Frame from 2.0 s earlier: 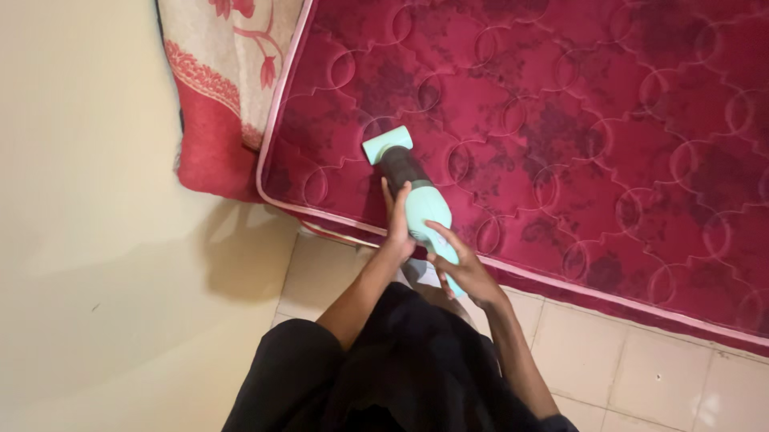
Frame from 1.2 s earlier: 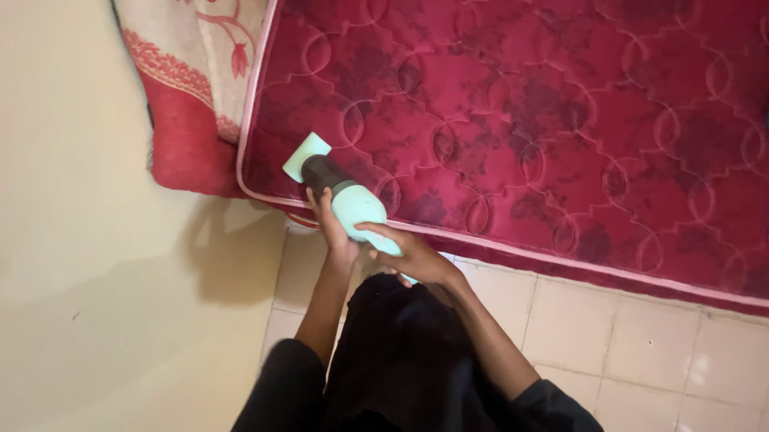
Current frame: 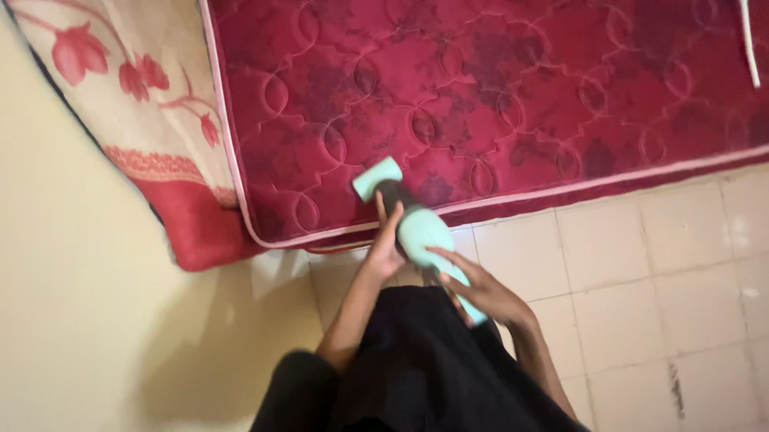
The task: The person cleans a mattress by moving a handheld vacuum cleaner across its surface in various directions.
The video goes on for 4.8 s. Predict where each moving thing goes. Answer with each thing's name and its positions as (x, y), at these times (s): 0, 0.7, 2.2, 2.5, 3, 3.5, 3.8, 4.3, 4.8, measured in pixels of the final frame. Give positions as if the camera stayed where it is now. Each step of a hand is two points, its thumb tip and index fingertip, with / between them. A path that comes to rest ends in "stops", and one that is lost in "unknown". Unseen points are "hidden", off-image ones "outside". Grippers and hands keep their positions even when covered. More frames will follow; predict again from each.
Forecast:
mint green handheld vacuum cleaner: (418, 228) (411, 262) (445, 239) (445, 209) (433, 153) (437, 111) (420, 96) (378, 58) (375, 17)
left hand: (397, 205)/(380, 193) (401, 232)/(394, 208) (440, 211)/(432, 189) (437, 183)/(428, 164) (429, 143)/(406, 134) (431, 104)/(412, 95) (401, 100)/(395, 95) (380, 57)/(365, 54) (371, 6)/(361, 11)
right hand: (441, 277)/(430, 250) (410, 319)/(434, 280) (444, 283)/(470, 254) (447, 250)/(471, 221) (436, 196)/(458, 161) (441, 150)/(438, 146) (405, 138)/(406, 134) (373, 95)/(374, 90) (372, 52)/(372, 49)

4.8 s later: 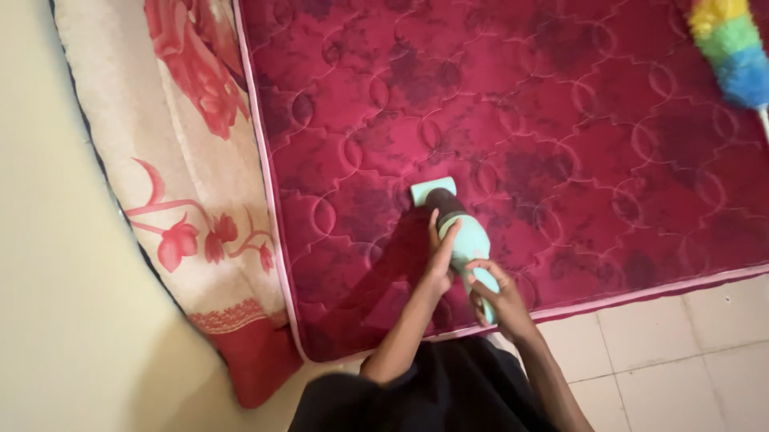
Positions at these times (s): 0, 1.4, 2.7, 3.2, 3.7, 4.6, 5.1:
mint green handheld vacuum cleaner: (461, 234) (472, 173) (468, 152) (419, 108) (417, 103) (417, 145) (355, 86)
left hand: (457, 224)/(437, 211) (420, 250)/(431, 238) (466, 203)/(468, 203) (416, 170)/(430, 156) (393, 169)/(376, 155) (368, 214)/(386, 227) (374, 206)/(393, 224)
right hand: (471, 279)/(468, 271) (496, 209)/(485, 204) (507, 183)/(496, 179) (455, 133)/(447, 132) (450, 131)/(443, 128) (449, 181)/(440, 179) (380, 117)/(372, 113)

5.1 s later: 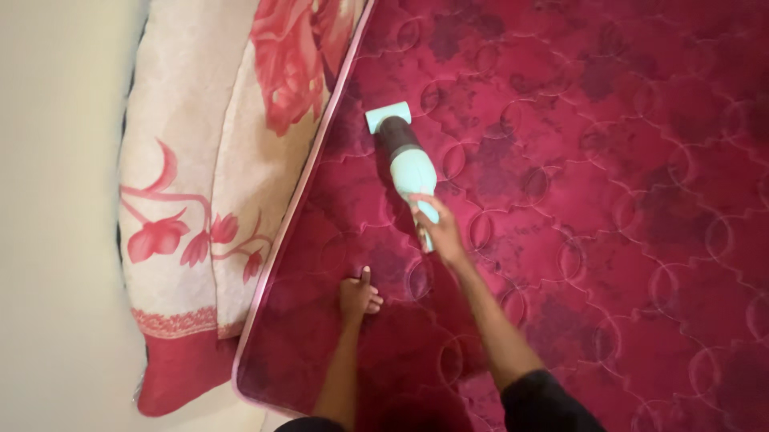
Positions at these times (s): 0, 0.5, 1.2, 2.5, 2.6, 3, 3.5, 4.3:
mint green handheld vacuum cleaner: (410, 166) (453, 218) (469, 66) (457, 177) (452, 192) (487, 131) (474, 149) (501, 112)
left hand: (367, 266)/(375, 292) (407, 221)/(396, 246) (403, 209)/(389, 229) stops
right hand: (414, 210)/(410, 198) (449, 265)/(473, 242) (461, 95)/(485, 84) (437, 210)/(464, 202) (435, 225)/(461, 215) (474, 161)/(502, 151) (462, 179)/(492, 171) (492, 146)/(519, 131)

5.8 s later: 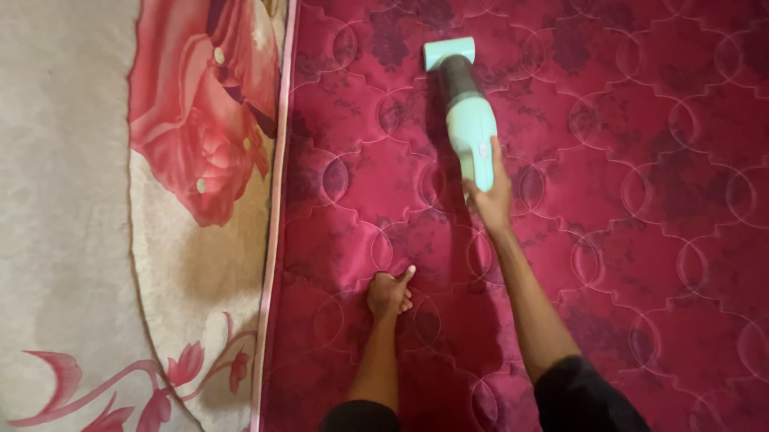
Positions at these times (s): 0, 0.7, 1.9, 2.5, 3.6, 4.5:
mint green handheld vacuum cleaner: (469, 116) (501, 220) (509, 256) (515, 145) (529, 165) (533, 235)
left hand: (414, 266)/(405, 295) (415, 265)/(406, 295) (417, 266)/(407, 294) (414, 263)/(403, 291) (412, 264)/(400, 292) (453, 364)/(446, 344)
right hand: (470, 181)/(499, 134) (496, 293)/(532, 250) (504, 325)/(527, 286) (501, 204)/(533, 157) (522, 224)/(545, 186) (525, 294)/(552, 238)

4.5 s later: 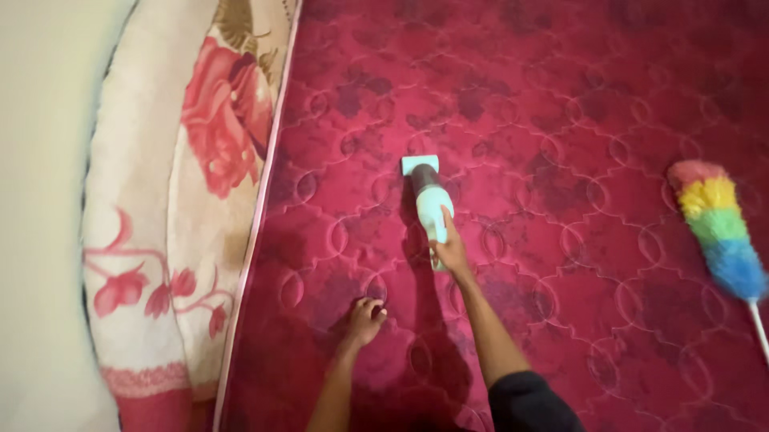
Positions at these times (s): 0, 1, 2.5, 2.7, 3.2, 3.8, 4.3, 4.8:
mint green handheld vacuum cleaner: (433, 202) (448, 310) (402, 154) (385, 121) (378, 157) (364, 139) (355, 133) (353, 137)
left hand: (388, 302)/(384, 291) (398, 345)/(389, 318) (382, 281)/(361, 235) (378, 264)/(359, 219) (375, 233)/(360, 206) (364, 223)/(358, 206) stops
right hand: (433, 243)/(445, 203) (466, 363)/(471, 321) (416, 194)/(418, 161) (400, 158)/(400, 124) (390, 199)/(395, 165) (378, 181)/(383, 147) (369, 171)/(371, 139) (373, 176)/(377, 141)

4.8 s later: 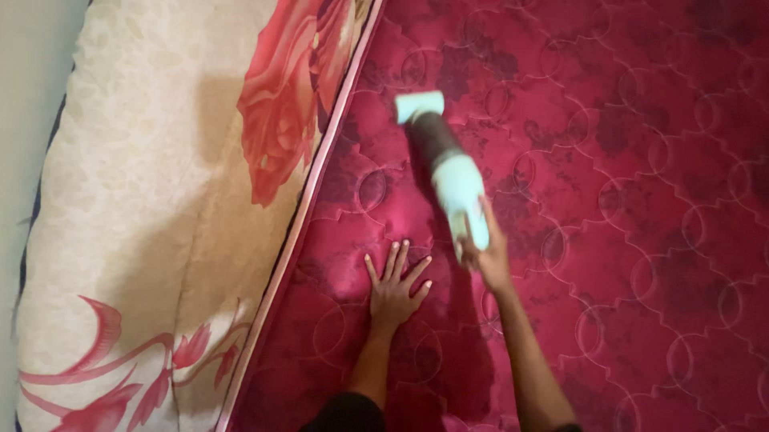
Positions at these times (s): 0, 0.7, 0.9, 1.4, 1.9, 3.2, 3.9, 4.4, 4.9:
mint green handheld vacuum cleaner: (454, 175) (511, 116) (530, 180) (519, 223) (483, 282) outside outside outside (408, 330)
left hand: (429, 283)/(428, 256) (429, 282)/(427, 256) (428, 283)/(427, 258) (424, 287)/(423, 259) (420, 301)/(415, 270) outside outside outside/(398, 412) (407, 298)/(404, 262)
right hand: (463, 239)/(485, 192) (490, 173)/(528, 136) (513, 242)/(549, 206) (504, 284)/(541, 248) (484, 360)/(504, 305) outside outside outside (372, 421)/(402, 393)

